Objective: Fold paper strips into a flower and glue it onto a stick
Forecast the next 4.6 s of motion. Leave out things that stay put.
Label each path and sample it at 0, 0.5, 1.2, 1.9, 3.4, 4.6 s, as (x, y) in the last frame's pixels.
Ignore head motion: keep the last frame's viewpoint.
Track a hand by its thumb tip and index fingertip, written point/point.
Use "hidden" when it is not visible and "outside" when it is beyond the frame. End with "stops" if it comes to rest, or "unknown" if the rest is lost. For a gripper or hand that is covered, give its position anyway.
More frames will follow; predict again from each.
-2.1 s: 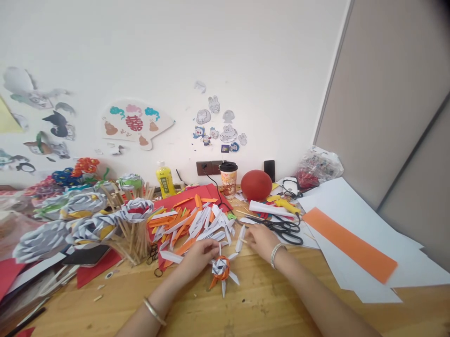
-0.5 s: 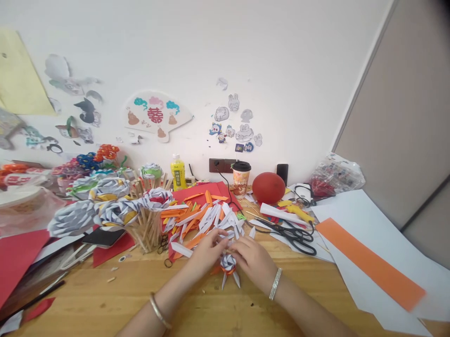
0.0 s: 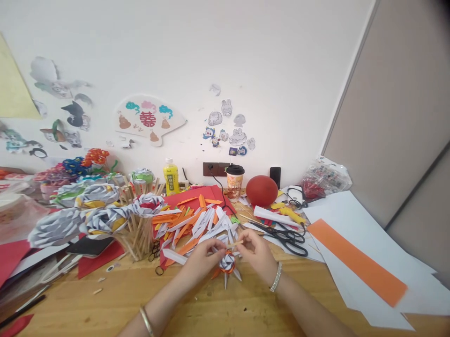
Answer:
orange and white paper flower: (227, 262) (227, 262) (225, 271) (225, 274) (233, 246) (230, 254)
short thin wooden stick: (237, 243) (231, 251) hidden hidden hidden hidden
left hand: (227, 249)/(226, 252) (226, 251)/(224, 254) (223, 258)/(227, 266) (225, 259)/(226, 269) (228, 248)/(227, 232) (228, 246)/(230, 243)
right hand: (238, 246)/(239, 244) (231, 254)/(230, 255) (228, 257)/(228, 261) (226, 261)/(225, 262) (239, 243)/(231, 238) (235, 247)/(233, 244)

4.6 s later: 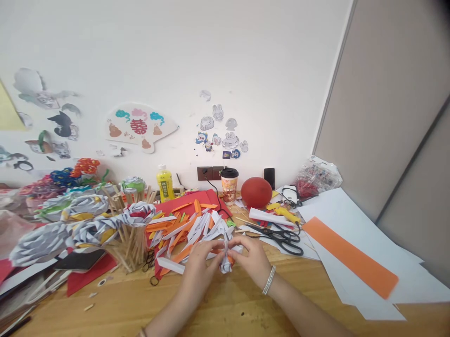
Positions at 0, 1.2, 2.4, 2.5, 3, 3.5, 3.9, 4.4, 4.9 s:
orange and white paper flower: (226, 259) (226, 262) (226, 258) (227, 258) (228, 265) (233, 286) (231, 287) (234, 289) (229, 282)
left hand: (223, 251)/(225, 248) (225, 254)/(223, 256) (223, 261)/(226, 266) (223, 262)/(227, 268) (225, 263)/(228, 267) (231, 263)/(225, 267) (228, 267)/(224, 273) (228, 275)/(224, 277) (231, 259)/(225, 270)
right hand: (231, 252)/(228, 249) (230, 252)/(226, 249) (235, 259)/(230, 265) (236, 259)/(230, 266) (231, 258)/(233, 263) (229, 267)/(232, 262) (231, 271)/(233, 267) (230, 275)/(232, 272) (230, 265)/(230, 267)

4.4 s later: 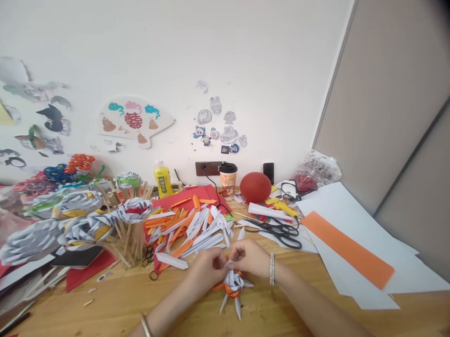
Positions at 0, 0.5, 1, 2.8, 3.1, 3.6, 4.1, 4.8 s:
orange and white paper flower: (233, 282) (228, 275) (224, 273) (229, 279) (225, 274) (223, 269) (222, 266) (224, 281)
left hand: (227, 268)/(223, 270) (230, 253)/(224, 263) (227, 249)/(221, 259) (222, 266)/(223, 273) (223, 249)/(222, 259) (224, 248)/(217, 255) (222, 245)/(216, 250) (228, 261)/(223, 266)
right hand: (229, 268)/(230, 265) (228, 259)/(229, 260) (231, 256)/(226, 262) (229, 263)/(231, 270) (229, 259)/(227, 265) (230, 257)/(222, 260) (234, 259)/(215, 257) (244, 241)/(234, 235)

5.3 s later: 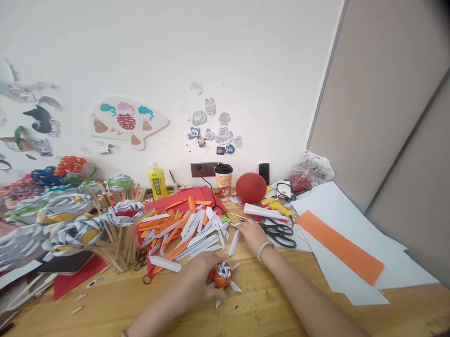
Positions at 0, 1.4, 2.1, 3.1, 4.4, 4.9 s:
orange and white paper flower: (222, 274) (218, 262) (219, 257) (220, 260) (220, 263) (219, 266)
left hand: (223, 293)/(226, 269) (222, 271)/(227, 253) (219, 268)/(217, 231) (224, 269)/(225, 242) (213, 254)/(223, 257) (215, 252)/(217, 261)
right hand: (243, 230)/(235, 228) (228, 243)/(231, 247) (231, 238)/(225, 238) (223, 248)/(221, 253) (221, 248)/(222, 253) (219, 250)/(220, 253)

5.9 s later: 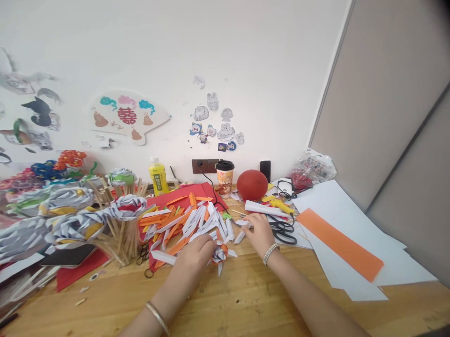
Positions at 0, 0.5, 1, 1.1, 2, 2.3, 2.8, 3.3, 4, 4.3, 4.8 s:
orange and white paper flower: (220, 253) (219, 252) (221, 252) (221, 252) (219, 256) (222, 253) (223, 255) (225, 247) (223, 239) (223, 242) (221, 243)
left hand: (211, 249)/(218, 250) (210, 250)/(221, 243) (213, 248)/(221, 244) (213, 248)/(221, 244) (223, 261)/(227, 245) (225, 266)/(228, 241) (226, 267)/(228, 249) (221, 256)/(227, 239) (213, 238)/(211, 235) (215, 242)/(215, 239) (216, 245)/(217, 234)
right hand: (244, 225)/(241, 222) (229, 235)/(218, 235) (226, 240)/(218, 236) (226, 240)/(218, 236) (225, 238)/(219, 238) (228, 234)/(222, 239) (227, 237)/(219, 243) (231, 230)/(225, 236) (228, 236)/(225, 232) (236, 236)/(229, 231) (228, 240)/(221, 236)

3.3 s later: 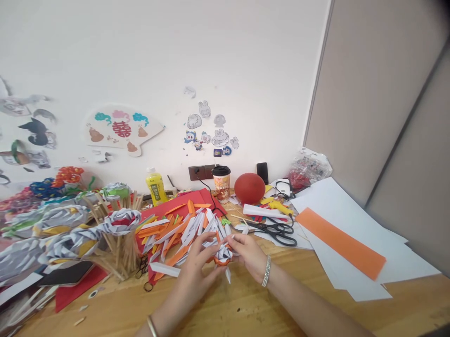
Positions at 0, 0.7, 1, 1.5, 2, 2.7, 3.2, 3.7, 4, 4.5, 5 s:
orange and white paper flower: (223, 255) (221, 247) (221, 249) (219, 251) (218, 247) (218, 244) (220, 243) (221, 244) (220, 255) (211, 250) (219, 250)
left hand: (220, 264)/(225, 246) (211, 246)/(209, 243) (212, 250)/(213, 247) (214, 253)/(215, 242) (212, 255)/(213, 240) (207, 250)/(210, 243) (203, 249)/(205, 253) (209, 259)/(215, 256) (214, 261)/(215, 239) (218, 257)/(211, 244) (219, 260)/(216, 240)
right hand: (227, 237)/(223, 243) (225, 243)/(223, 239) (234, 242)/(227, 238) (226, 247)/(219, 244) (226, 243)/(222, 238) (228, 240)/(226, 235) (233, 240)/(231, 235) (230, 239)/(229, 235) (226, 245)/(227, 244) (223, 245)/(225, 239) (228, 243)/(228, 238)

